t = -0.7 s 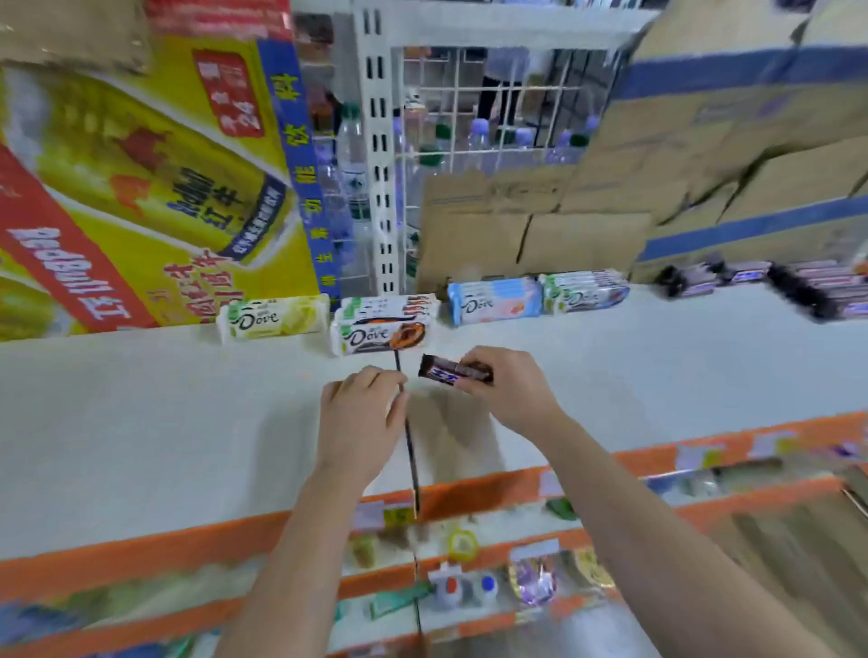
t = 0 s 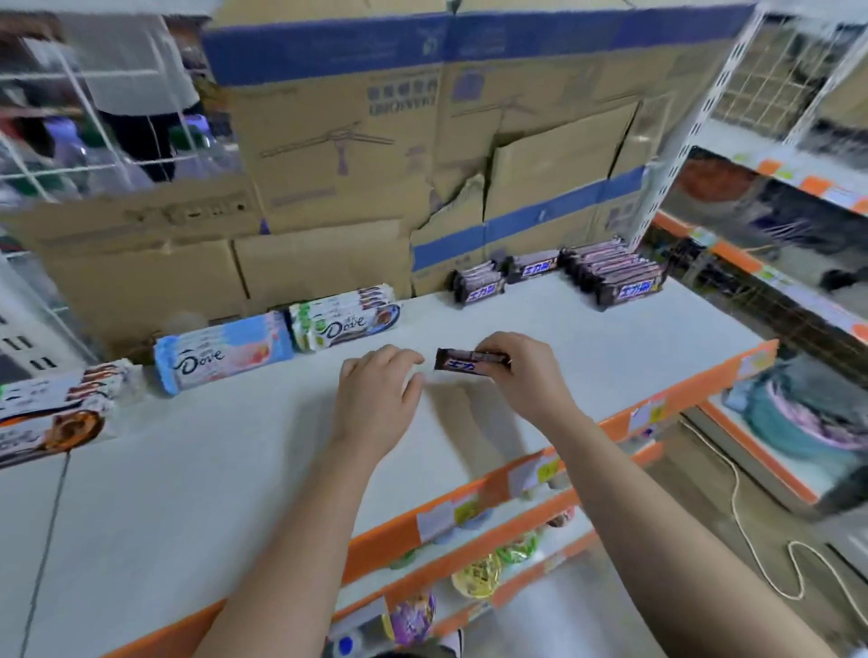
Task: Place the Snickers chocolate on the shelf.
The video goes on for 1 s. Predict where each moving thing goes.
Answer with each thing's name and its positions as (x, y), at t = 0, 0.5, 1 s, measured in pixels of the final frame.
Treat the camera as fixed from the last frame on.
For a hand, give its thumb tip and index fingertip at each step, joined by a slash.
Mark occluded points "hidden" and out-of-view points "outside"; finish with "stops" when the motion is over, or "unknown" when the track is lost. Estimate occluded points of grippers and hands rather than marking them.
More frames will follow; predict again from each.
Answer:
brown Snickers chocolate bar: (471, 361) (495, 301) (487, 292)
left hand: (416, 373)/(419, 364) (454, 328)/(451, 322) (458, 330)/(452, 324)
right hand: (481, 368)/(479, 360) (507, 304)/(503, 296) (495, 284)/(498, 274)

